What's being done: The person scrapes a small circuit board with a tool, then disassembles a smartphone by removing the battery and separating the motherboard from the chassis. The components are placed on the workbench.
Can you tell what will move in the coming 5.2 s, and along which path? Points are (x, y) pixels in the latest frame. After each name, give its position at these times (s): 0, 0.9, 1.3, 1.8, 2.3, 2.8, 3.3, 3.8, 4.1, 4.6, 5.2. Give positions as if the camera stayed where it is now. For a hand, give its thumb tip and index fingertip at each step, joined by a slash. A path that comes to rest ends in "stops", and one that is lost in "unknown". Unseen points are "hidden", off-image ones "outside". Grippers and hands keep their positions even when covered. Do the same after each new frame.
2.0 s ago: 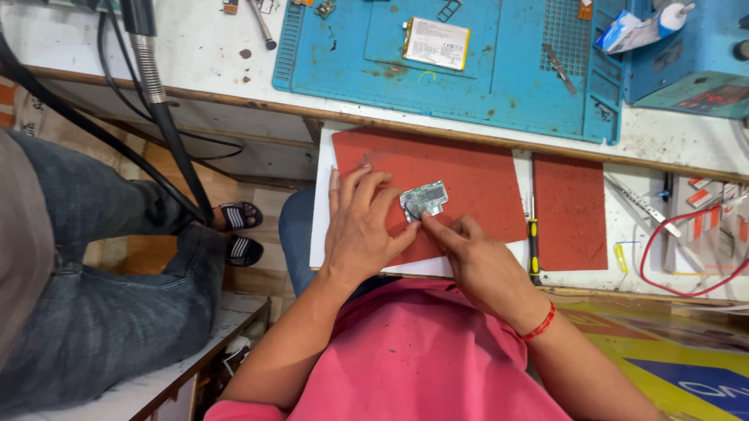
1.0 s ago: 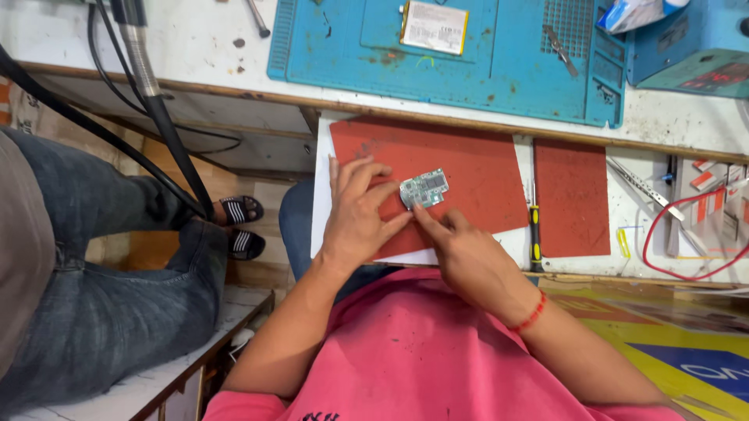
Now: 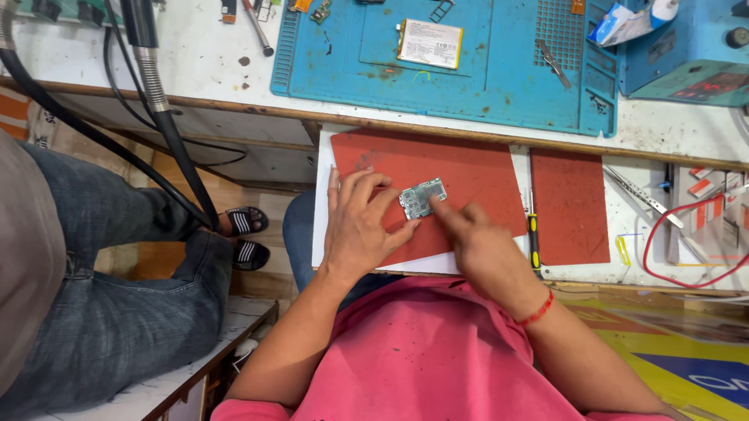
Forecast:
purple and teal toothbrush: (427, 196) (414, 210) (433, 206) (433, 184) (438, 170) (434, 178) (434, 178) (430, 180) (429, 198) stops
right hand: (459, 238)/(437, 199) (451, 241)/(421, 206) (467, 248)/(444, 209) (462, 236)/(446, 196) (459, 223)/(447, 187) (463, 222)/(445, 192) (472, 223)/(449, 190) (467, 226)/(447, 192) (464, 236)/(439, 201) (467, 238)/(437, 199) (461, 240)/(436, 201)

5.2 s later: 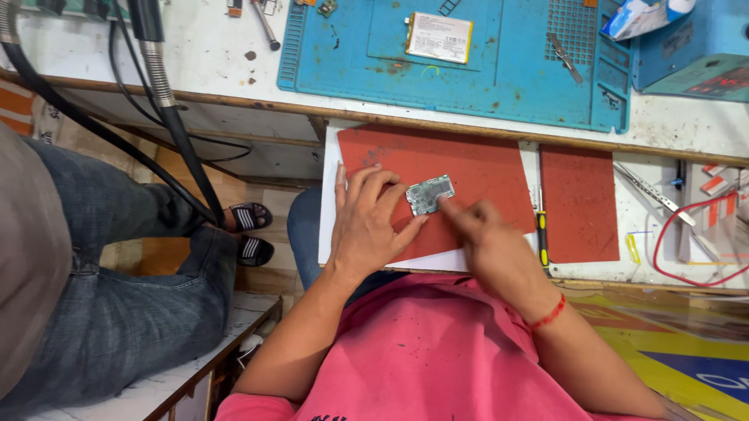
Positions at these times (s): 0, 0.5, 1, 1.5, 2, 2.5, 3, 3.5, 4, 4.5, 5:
purple and teal toothbrush: (433, 196) (430, 192) (434, 180) (439, 176) (449, 182) (438, 178) (418, 186) (442, 177) (438, 185) (425, 203) (440, 191)
right hand: (468, 237)/(443, 198) (466, 232)/(438, 196) (470, 222)/(447, 190) (470, 224)/(453, 189) (473, 227)/(459, 192) (471, 223)/(451, 188) (463, 230)/(434, 195) (477, 223)/(454, 187) (479, 227)/(451, 191) (472, 238)/(439, 205) (481, 236)/(452, 196)

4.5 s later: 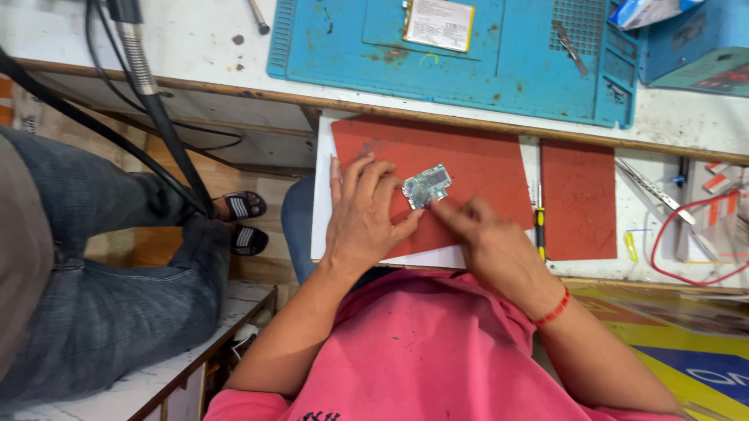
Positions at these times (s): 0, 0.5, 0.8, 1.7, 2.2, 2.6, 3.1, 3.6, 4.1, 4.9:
purple and teal toothbrush: (423, 196) (437, 184) (429, 169) (428, 173) (437, 175) (416, 192) (422, 193) (417, 198) (422, 199) (432, 165)
right hand: (470, 233)/(436, 199) (478, 231)/(449, 190) (470, 223)/(447, 185) (463, 223)/(445, 185) (467, 224)/(448, 188) (451, 226)/(424, 192) (465, 235)/(432, 193) (459, 235)/(429, 200) (457, 236)/(432, 202) (472, 211)/(445, 174)

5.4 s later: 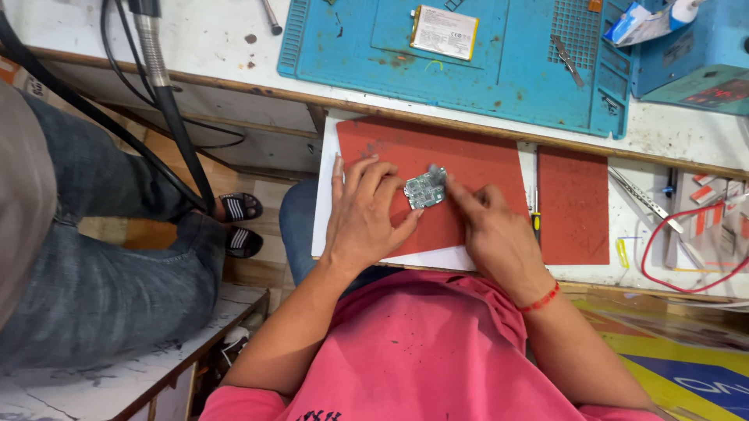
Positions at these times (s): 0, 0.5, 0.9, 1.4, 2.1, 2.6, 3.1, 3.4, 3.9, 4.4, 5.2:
purple and teal toothbrush: (438, 174) (441, 169) (427, 194) (439, 194) (430, 197) (428, 190) (432, 179) (437, 169) (410, 186) (433, 167) (435, 175)
right hand: (474, 221)/(452, 184) (474, 216)/(453, 180) (470, 232)/(439, 197) (480, 240)/(452, 200) (477, 238)/(440, 199) (466, 230)/(435, 190) (464, 222)/(443, 189) (464, 213)/(448, 180) (453, 233)/(425, 194) (466, 216)/(441, 173) (472, 223)/(448, 186)

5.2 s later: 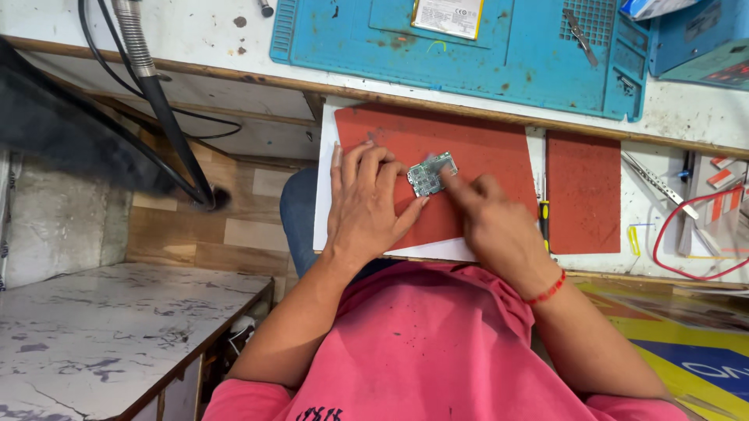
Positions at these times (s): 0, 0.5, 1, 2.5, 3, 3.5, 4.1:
purple and teal toothbrush: (435, 165) (433, 173) (438, 170) (432, 165) (438, 153) (442, 160) (416, 186)
right hand: (474, 214)/(450, 176) (469, 215)/(447, 180) (476, 215)/(447, 175) (472, 215)/(446, 174) (474, 210)/(452, 172) (472, 194)/(460, 165) (455, 219)/(425, 180)

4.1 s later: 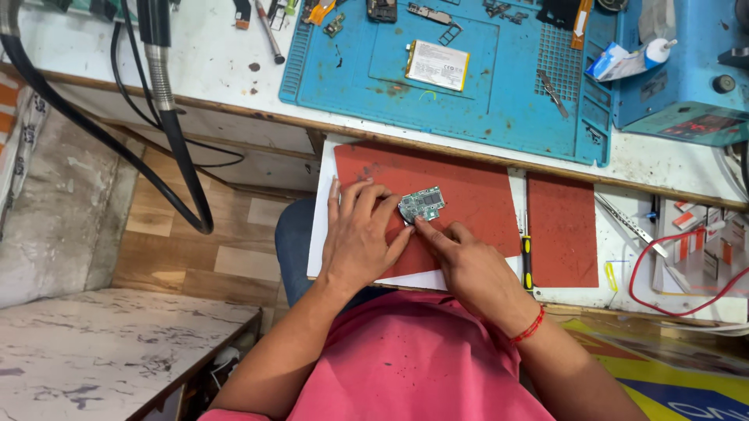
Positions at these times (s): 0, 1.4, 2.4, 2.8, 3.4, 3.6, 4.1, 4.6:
small green circuit board: (421, 205) (415, 204) (418, 205) (419, 204) (412, 202) (417, 204) (418, 203) (371, 92)
purple and teal toothbrush: (410, 214) (430, 184) (430, 198) (423, 200) (436, 204) (470, 207) (411, 206) (376, 97)
left hand: (408, 232)/(395, 196) (410, 229)/(394, 196) (413, 230)/(396, 197) (412, 228)/(396, 195) (408, 228)/(397, 188) (413, 225)/(397, 192) (410, 197)/(413, 200) (372, 67)/(367, 90)
right hand: (446, 247)/(418, 209) (454, 225)/(440, 192) (464, 241)/(441, 204) (457, 237)/(434, 203) (454, 219)/(448, 205) (473, 214)/(471, 202) (421, 218)/(418, 205) (472, 265)/(477, 250)

